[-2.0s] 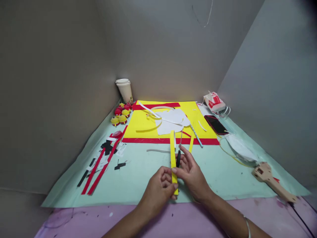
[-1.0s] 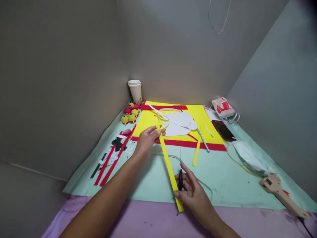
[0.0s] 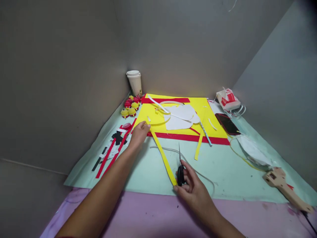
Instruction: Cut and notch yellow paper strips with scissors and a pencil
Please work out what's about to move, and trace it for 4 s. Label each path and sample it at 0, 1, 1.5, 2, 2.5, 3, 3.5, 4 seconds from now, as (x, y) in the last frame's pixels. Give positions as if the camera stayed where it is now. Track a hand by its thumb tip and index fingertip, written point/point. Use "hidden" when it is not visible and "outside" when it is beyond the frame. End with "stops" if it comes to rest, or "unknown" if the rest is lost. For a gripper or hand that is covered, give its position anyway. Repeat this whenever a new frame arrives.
black-handled scissors: (180, 169) (190, 168) (185, 182) (186, 182) (185, 184) (184, 184) stops
notched yellow paper strip: (164, 157) (165, 144) (163, 143) (160, 142) (159, 140) (162, 140) stops
left hand: (152, 126)/(149, 122) (175, 156)/(172, 159) (175, 161)/(172, 158) (172, 156)/(170, 156) (173, 159)/(169, 157) (174, 160)/(171, 160) (175, 158)/(174, 161) (174, 157)/(173, 160)
right hand: (174, 186)/(181, 162) (195, 172)/(187, 164) (184, 193)/(180, 177) (189, 194)/(182, 178) (189, 194)/(182, 179) (188, 196)/(180, 179) (188, 196)/(180, 179) (186, 193)/(178, 177)

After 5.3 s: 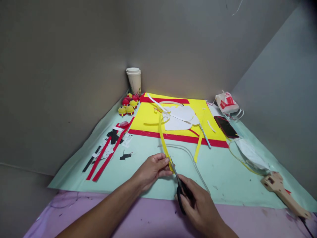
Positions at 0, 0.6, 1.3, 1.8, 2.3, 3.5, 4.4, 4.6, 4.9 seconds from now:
black-handled scissors: (180, 185) (180, 184) (180, 184) (180, 184) (181, 183) (180, 182) (185, 178) stops
notched yellow paper strip: (162, 139) (161, 137) (161, 137) (161, 138) (161, 137) (162, 138) (168, 144) stops
curved white-backed yellow paper strip: (191, 155) (194, 149) (194, 149) (192, 151) (192, 151) (192, 151) (188, 156) (188, 155) (182, 160)
left hand: (173, 160)/(172, 162) (172, 159)/(171, 161) (172, 157)/(171, 159) (174, 161)/(173, 161) (174, 161)/(174, 162) (176, 163)/(175, 162) (172, 164)/(172, 158) (172, 165)/(172, 158) (170, 167)/(170, 157)
right hand: (182, 197)/(175, 178) (182, 194)/(175, 177) (184, 197)/(176, 179) (183, 197)/(176, 178) (184, 196)/(177, 178) (184, 194)/(177, 177) (189, 183)/(182, 172) stops

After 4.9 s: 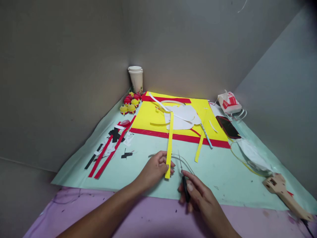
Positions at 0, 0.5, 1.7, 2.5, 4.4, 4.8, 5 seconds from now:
black-handled scissors: (184, 178) (183, 178) (182, 178) (186, 113) (197, 105) (176, 113) (173, 117)
notched yellow paper strip: (170, 144) (170, 145) (169, 148) (174, 149) (179, 151) (171, 154) (171, 156)
left hand: (171, 166)/(171, 157) (173, 162)/(171, 158) (173, 167)/(171, 154) (178, 165)/(176, 167) (177, 180)/(177, 182) (172, 114)/(169, 116) (170, 120)/(168, 121)
right hand: (187, 182)/(181, 173) (186, 182)/(180, 173) (186, 183)/(180, 173) (178, 119)/(185, 110) (191, 109)/(193, 105) (172, 120)/(173, 112) (168, 125)/(171, 114)

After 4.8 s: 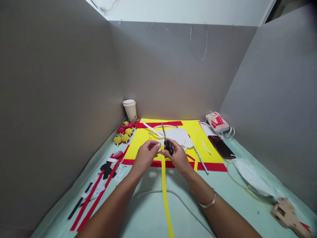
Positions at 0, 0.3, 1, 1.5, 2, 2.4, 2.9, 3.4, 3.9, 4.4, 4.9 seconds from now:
black-handled scissors: (166, 142) (165, 145) (171, 158) (176, 156) (169, 163) (169, 162) (169, 161) (169, 161) (169, 162) (173, 158) (171, 157)
notched yellow paper strip: (164, 188) (165, 191) (170, 186) (181, 185) (170, 192) (169, 192) (169, 191) (170, 191) (172, 191) (176, 193) (183, 196)
left hand: (161, 145)/(160, 146) (162, 149)/(161, 150) (157, 146)/(157, 149) (160, 148)/(159, 151) (161, 148)/(160, 150) (161, 148)/(161, 152) (161, 149)/(161, 151) (161, 149)/(160, 152) (161, 148)/(160, 151) (161, 149)/(160, 151) (164, 153)/(162, 149)
right hand: (162, 150)/(165, 140) (160, 155)/(163, 142) (170, 163)/(168, 155) (172, 157)/(171, 154) (166, 168)/(166, 161) (167, 168)/(165, 160) (169, 167)/(165, 159) (170, 167)/(166, 159) (168, 168)/(165, 161) (169, 162)/(168, 156) (167, 165)/(168, 154)

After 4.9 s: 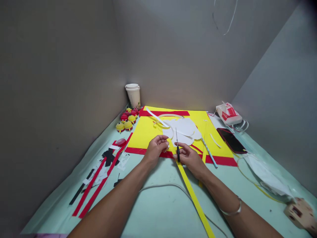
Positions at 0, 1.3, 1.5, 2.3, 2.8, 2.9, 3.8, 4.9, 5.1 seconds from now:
black-handled scissors: (178, 147) (176, 150) (177, 150) (184, 144) (179, 147) (179, 147) (179, 147) (187, 140) (191, 142)
notched yellow paper strip: (190, 188) (191, 191) (190, 189) (195, 188) (192, 193) (191, 191) (181, 189) (159, 133) (156, 139)
left hand: (170, 143)/(168, 139) (170, 144)/(170, 136) (168, 143)/(168, 135) (168, 138)/(166, 136) (168, 137)/(169, 136) (169, 139)/(169, 137) (169, 138)/(172, 137) (194, 104)/(198, 102) (207, 137)/(219, 133)
right hand: (173, 156)/(174, 145) (173, 157)/(173, 146) (175, 153)/(173, 147) (184, 144)/(179, 143) (180, 147)/(175, 147) (180, 147)/(175, 147) (180, 148)/(174, 147) (195, 137)/(184, 139) (199, 136)/(188, 139)

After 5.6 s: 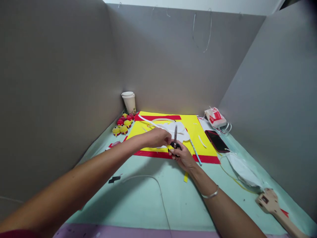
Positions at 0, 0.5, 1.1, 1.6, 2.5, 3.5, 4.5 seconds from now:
black-handled scissors: (175, 142) (170, 144) (166, 150) (170, 160) (167, 162) stops
notched yellow paper strip: (154, 128) (154, 136) (144, 139) (147, 135) (149, 135) stops
curved white-backed yellow paper strip: (159, 184) (159, 184) (171, 187) stops
left hand: (166, 145)/(170, 145) (164, 148)/(162, 151) (159, 147)/(156, 152) (158, 148)/(155, 149) stops
right hand: (171, 151)/(170, 141) (164, 154)/(165, 145) (165, 150)/(163, 146) (168, 164)/(167, 157) (168, 169)/(165, 160) stops

